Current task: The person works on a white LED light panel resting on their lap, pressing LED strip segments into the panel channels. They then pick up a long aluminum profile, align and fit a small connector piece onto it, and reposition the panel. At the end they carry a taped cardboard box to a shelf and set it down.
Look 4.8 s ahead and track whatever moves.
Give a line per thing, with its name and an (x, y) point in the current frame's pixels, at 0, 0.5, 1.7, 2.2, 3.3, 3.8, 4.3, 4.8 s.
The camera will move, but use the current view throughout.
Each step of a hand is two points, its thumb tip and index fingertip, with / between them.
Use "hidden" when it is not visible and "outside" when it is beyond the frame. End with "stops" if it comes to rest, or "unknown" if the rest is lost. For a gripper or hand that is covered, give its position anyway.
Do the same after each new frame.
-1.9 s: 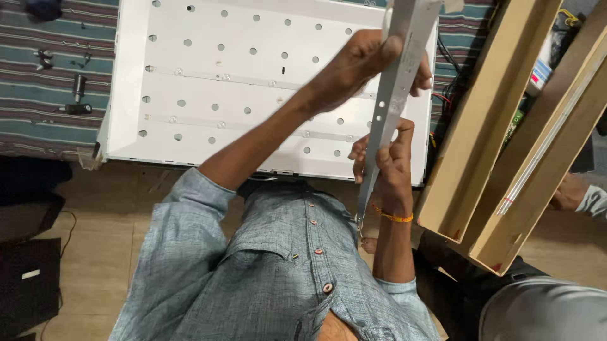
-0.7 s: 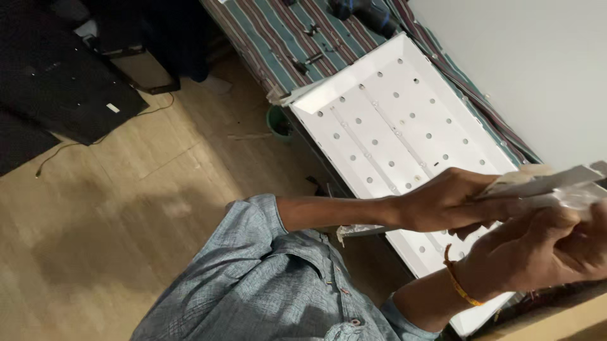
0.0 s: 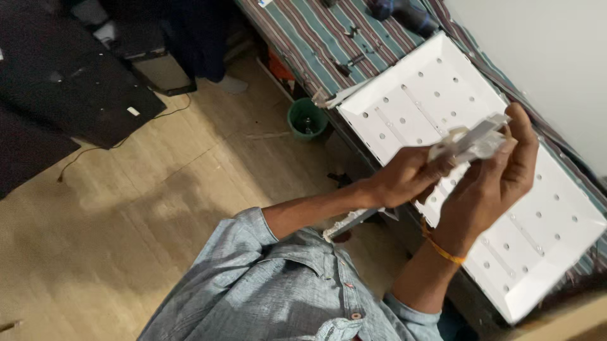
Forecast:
taped bundle of LED strips: (432, 172) (409, 164) (402, 156) (409, 153) hidden hidden (285, 104) (349, 82)
single white LED strip: hidden hidden hidden (430, 173) (485, 237) (411, 284) (443, 249) (435, 148)
left hand: (449, 163)/(457, 168) (429, 149)/(424, 167) (425, 147)/(433, 139) (435, 148)/(432, 160) unknown
right hand: (499, 142)/(506, 125) (515, 146)/(511, 134) (446, 140)/(446, 141) (494, 140)/(499, 141) (584, 258)/(574, 273) outside (577, 310)/(560, 317) (580, 86)/(549, 114)

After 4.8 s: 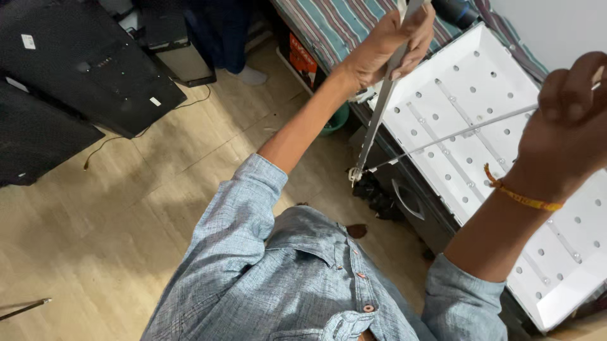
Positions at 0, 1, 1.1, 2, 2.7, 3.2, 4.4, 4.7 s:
taped bundle of LED strips: (394, 66) (436, 62) (419, 48) (428, 94) (414, 81) (384, 83) (396, 89) (389, 84)
single white LED strip: (469, 130) (436, 109) (420, 105) (465, 103) (520, 138) (527, 166) (530, 194) (533, 197)
left hand: (425, 33)/(410, 51) (497, 57)/(501, 53) (482, 16)/(495, 11) (414, 81)/(424, 60) (421, 106)/(419, 115) (392, 85)/(399, 100) (406, 105)/(422, 101) (399, 101)/(415, 101)
right hand: outside/(584, 98) (578, 54)/(592, 21) (486, 90)/(513, 56) (414, 157)/(404, 155) (433, 169)/(420, 172) (450, 185)/(433, 184) (479, 206)/(468, 192) (477, 209)/(467, 192)

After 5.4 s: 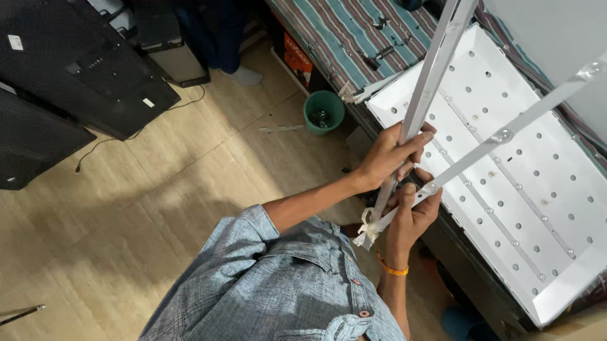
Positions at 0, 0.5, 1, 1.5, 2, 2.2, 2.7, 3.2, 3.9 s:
taped bundle of LED strips: (424, 95) (448, 107) (452, 115) (451, 114) (416, 126) (409, 118) (397, 110) (419, 88) (392, 81)
single white LED strip: (503, 136) (523, 140) (516, 157) (532, 151) (553, 186) (557, 202) (525, 184) (530, 124) (547, 211)
left hand: (425, 137)/(431, 135) (435, 170)/(445, 147) (429, 184)/(431, 165) (427, 180)/(429, 171) (428, 128)/(431, 121) (421, 114)/(426, 105) (408, 107)/(410, 101) (420, 124)/(421, 124) (391, 129)/(393, 119)
right hand: (409, 183)/(418, 173) (420, 201)/(427, 186) (410, 210)/(426, 195) (417, 203)/(430, 187) (471, 192)/(469, 183) (484, 204)/(479, 190) (467, 182)/(462, 174) (454, 152)/(450, 142) (512, 196)/(509, 185)

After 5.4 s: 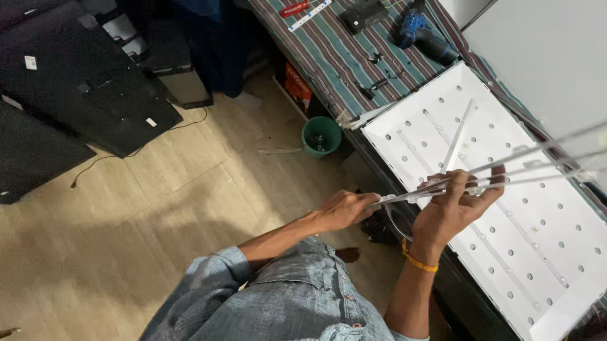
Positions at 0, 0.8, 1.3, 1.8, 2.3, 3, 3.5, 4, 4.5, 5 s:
taped bundle of LED strips: (493, 175) (499, 195) (489, 195) (394, 156) (388, 161) (398, 183) (392, 176) (384, 199) (378, 201) (376, 177)
left hand: (372, 212)/(376, 202) (384, 222)/(374, 217) (384, 228)/(380, 210) (420, 164)/(424, 148) (402, 163)/(411, 152) (417, 189)/(420, 176) (411, 186)/(416, 166) (406, 218)/(416, 200) (397, 219)/(400, 208) (400, 171)/(397, 161)
right hand: (464, 169)/(502, 166) (474, 197)/(512, 187) (458, 196)/(449, 189) (361, 182)/(373, 174) (401, 192)/(402, 166) (441, 181)/(449, 178) (377, 191)/(409, 176) (419, 208)/(422, 186) (398, 217)/(404, 190) (391, 222)/(404, 207)

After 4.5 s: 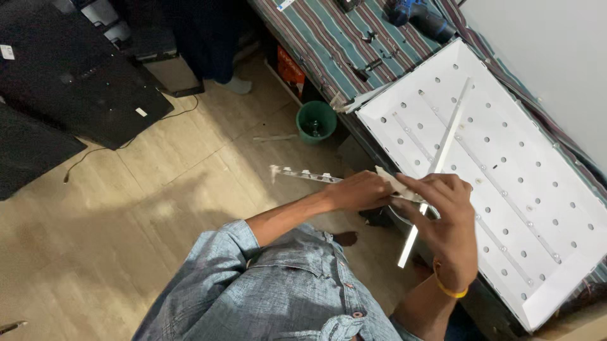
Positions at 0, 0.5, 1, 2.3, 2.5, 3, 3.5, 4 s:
taped bundle of LED strips: (375, 186) (372, 160) (371, 158) (382, 177) (383, 183) (373, 188) (382, 193) (383, 199)
left hand: (395, 203)/(397, 192) (397, 154)/(394, 143) (389, 159)/(387, 145) (402, 181)/(400, 183) (401, 185)/(410, 182) (388, 179)/(375, 197) (397, 189)/(381, 204) (396, 195)/(381, 211)
right hand: (396, 202)/(402, 174) (388, 207)/(401, 192) (398, 156)/(425, 156) (431, 171)/(442, 176) (429, 180)/(433, 173) (411, 172)/(433, 173) (422, 184)/(425, 178) (417, 173)/(431, 176)

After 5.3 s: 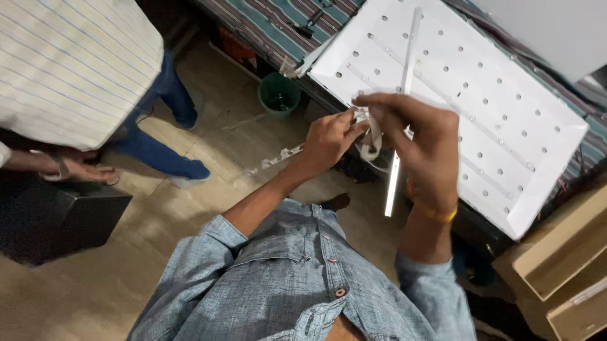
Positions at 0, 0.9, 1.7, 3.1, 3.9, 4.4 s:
taped bundle of LED strips: (327, 137) (351, 133) (337, 138) (342, 164) (347, 163) (340, 153)
left hand: (368, 123)/(360, 109) (360, 132)/(351, 156) (368, 128)/(359, 135) (378, 165)/(357, 180) (362, 160)/(346, 184) (383, 151)/(377, 152)
right hand: (377, 112)/(366, 99) (373, 129)/(371, 103) (377, 140)/(380, 138) (394, 139)/(387, 121) (398, 160)/(377, 137) (405, 150)/(400, 147)

